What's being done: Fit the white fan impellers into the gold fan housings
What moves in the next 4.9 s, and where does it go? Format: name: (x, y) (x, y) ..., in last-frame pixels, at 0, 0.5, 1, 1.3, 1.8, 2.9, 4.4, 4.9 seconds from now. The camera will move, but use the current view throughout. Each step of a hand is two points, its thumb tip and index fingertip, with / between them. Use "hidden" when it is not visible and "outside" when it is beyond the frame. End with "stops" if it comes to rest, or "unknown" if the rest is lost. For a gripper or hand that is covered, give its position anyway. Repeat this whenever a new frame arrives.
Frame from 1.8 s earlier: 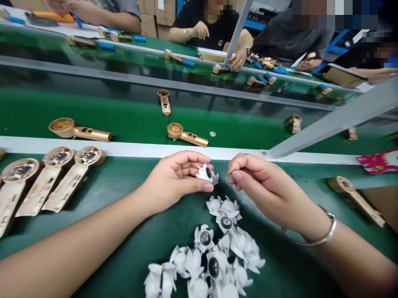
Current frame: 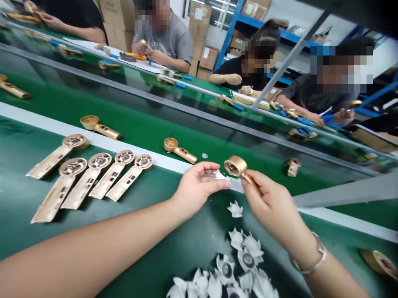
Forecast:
gold fan housing: (240, 171) (238, 180) (235, 184) (234, 191) (248, 177) (231, 172) stops
gold fan housing: (292, 167) (292, 167) (292, 167) (292, 167) (292, 167) (292, 167) (220, 140) (239, 174)
white fan impeller: (220, 175) (224, 180) (222, 182) (221, 190) (235, 173) hidden hidden hidden
white fan impeller: (235, 209) (235, 209) (235, 209) (235, 209) (236, 210) (229, 189) (225, 176) (224, 174)
left hand: (232, 184)/(219, 168) (235, 188)/(221, 176) (234, 193)/(215, 173) (240, 208)/(221, 168) (238, 217)/(245, 214) (245, 206)/(238, 187) (229, 184)/(228, 171) (231, 182)/(223, 168)
right hand: (243, 183)/(238, 182) (237, 191)/(234, 192) (241, 196)/(237, 199) (238, 208)/(239, 217) (254, 177)/(253, 170) (290, 239)/(286, 242) (219, 143)/(222, 142) (237, 186)/(233, 186)

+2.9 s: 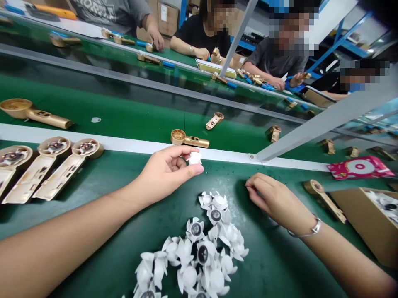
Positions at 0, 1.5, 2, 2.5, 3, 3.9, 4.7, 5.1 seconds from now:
gold fan housing: (215, 121) (182, 111) (197, 139) (196, 143) (195, 148) (136, 131) stops
white fan impeller: (195, 159) (186, 147) (184, 144) (186, 146) (188, 150) hidden hidden hidden
white fan impeller: hidden hidden hidden hidden hidden (200, 195) (193, 154) (192, 154)
left hand: (203, 168)/(199, 154) (187, 152)/(187, 139) (188, 149)/(182, 136) (191, 148)/(186, 145) (189, 149)/(183, 139) (199, 202)/(214, 193) (198, 162)/(190, 155) (197, 165)/(198, 146)
right hand: (250, 189)/(247, 191) (182, 115)/(187, 114) (198, 153)/(197, 154) (203, 156)/(202, 157) (203, 163)/(200, 162) (258, 191)/(253, 188) (200, 158)/(197, 161) (202, 156)/(200, 160)

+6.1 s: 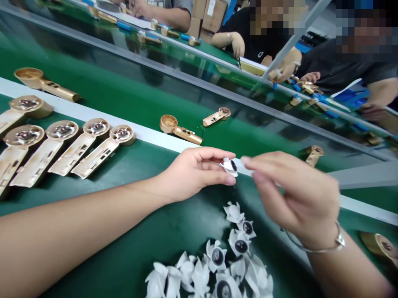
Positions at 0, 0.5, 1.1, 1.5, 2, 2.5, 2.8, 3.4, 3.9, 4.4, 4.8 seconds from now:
gold fan housing: (216, 117) (206, 108) (237, 149) (236, 152) (236, 152) (235, 156) (230, 157) (222, 127) stops
white fan impeller: (229, 166) (228, 163) (219, 149) (217, 147) (217, 148) (216, 149) (214, 153) hidden hidden hidden hidden
white fan impeller: (234, 213) (234, 213) (234, 213) (234, 213) (234, 213) (234, 213) (234, 213) (223, 214) (215, 202) (233, 187) (237, 192)
left hand: (236, 183)/(236, 160) (237, 179)/(231, 149) (228, 159)/(216, 147) (226, 154)/(215, 146) (228, 157)/(215, 146) (227, 159)/(217, 148) (231, 162)/(208, 131) (225, 223)/(232, 218) (233, 219)/(230, 203) (246, 209)/(248, 188) (254, 214)/(250, 186)
right hand: (255, 172)/(242, 159) (201, 118)/(209, 117) (243, 166)/(234, 147) (244, 170)/(233, 147) (243, 170)/(232, 147) (245, 175)/(233, 147) (243, 173)/(231, 152) (281, 173)/(278, 171) (297, 222)/(288, 225) (290, 201)/(287, 211) (258, 194)/(258, 203)

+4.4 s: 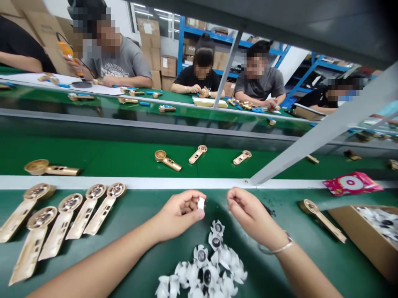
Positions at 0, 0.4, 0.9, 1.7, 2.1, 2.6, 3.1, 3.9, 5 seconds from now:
gold fan housing: (198, 154) (198, 154) (198, 154) (167, 153) (198, 173) (199, 187) (199, 189) (212, 162) (179, 162)
white fan impeller: (201, 203) (203, 203) (203, 204) (191, 189) (189, 183) (190, 188) (192, 189) (208, 163) hidden
white fan impeller: (217, 228) (217, 228) (217, 228) (217, 228) (217, 228) (217, 228) (217, 228) (217, 228) (207, 219)
left hand: (205, 215)/(207, 200) (207, 216)/(207, 199) (207, 218)/(207, 198) (193, 192)/(194, 188) (191, 189)/(187, 182) (195, 196)/(188, 187) (195, 198)/(188, 189) (200, 224)/(218, 219) (210, 231)/(211, 213)
right hand: (232, 200)/(231, 206) (210, 203)/(209, 208) (211, 204)/(209, 209) (167, 146)/(177, 140) (199, 179)/(196, 176) (205, 197)/(196, 191) (204, 200)/(201, 200) (212, 168)/(211, 155) (225, 214)/(223, 216)

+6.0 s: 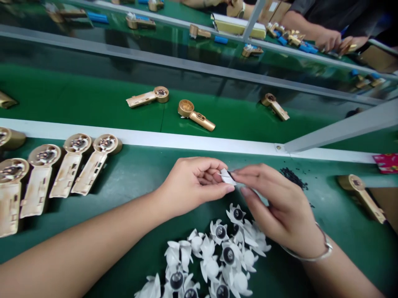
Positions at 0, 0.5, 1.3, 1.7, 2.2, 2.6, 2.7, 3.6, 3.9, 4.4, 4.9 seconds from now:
gold fan housing: (148, 97) (134, 96) (243, 173) (233, 171) (233, 176) (232, 122) (217, 117) (77, 100) stops
white fan impeller: (228, 177) (212, 158) (222, 161) (219, 162) (218, 168) (221, 121) (211, 121) hidden hidden hidden hidden
white fan impeller: (236, 214) (236, 214) (236, 214) (236, 214) (236, 214) (236, 214) (236, 214) (230, 186) (228, 179) (227, 177) (225, 168)
left hand: (236, 193)/(230, 177) (220, 162)/(212, 154) (226, 175)/(225, 150) (226, 178)/(224, 154) (223, 184)/(211, 145) (227, 203)/(248, 192) (225, 213)/(246, 213) (228, 196)/(236, 183) (228, 191)/(231, 175) (225, 189)/(228, 177) (229, 179)/(223, 168)
right hand: (248, 194)/(232, 185) (148, 100)/(143, 83) (244, 168)/(237, 142) (235, 166)/(229, 145) (236, 182)/(225, 154) (225, 124)/(223, 111) (223, 121)/(221, 104) (268, 176)/(266, 179) (240, 186)/(234, 185) (234, 182)/(229, 181) (219, 123)/(216, 118)

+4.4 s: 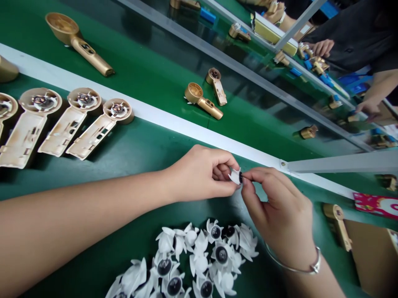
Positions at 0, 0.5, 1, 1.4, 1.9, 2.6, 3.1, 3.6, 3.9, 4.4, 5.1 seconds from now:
gold fan housing: (216, 86) (216, 86) (214, 74) (263, 153) (257, 154) (252, 152) (246, 153) (246, 103) (240, 103) stops
white fan impeller: (236, 176) (237, 167) (228, 150) (232, 149) (232, 151) (229, 145) (226, 144) (230, 103) hidden hidden hidden
white fan impeller: hidden hidden hidden hidden hidden hidden hidden hidden (218, 228) (227, 191) (231, 183)
left hand: (236, 188)/(240, 177) (245, 180)/(238, 167) (239, 159)/(226, 151) (246, 161)/(228, 147) (243, 165)/(227, 147) (240, 157)/(222, 142) (239, 155)/(221, 143) (237, 189)/(246, 171) (228, 244)/(239, 226) (230, 209)/(238, 180) (230, 193)/(237, 182)
right hand: (245, 184)/(243, 181) (244, 120)/(241, 115) (216, 100)/(222, 93) (250, 167)/(244, 158) (248, 168)/(243, 158) (245, 170)/(242, 155) (244, 171)/(241, 153) (241, 115)/(245, 117) (265, 138)/(269, 128) (281, 211)/(272, 207) (242, 187)/(237, 188)

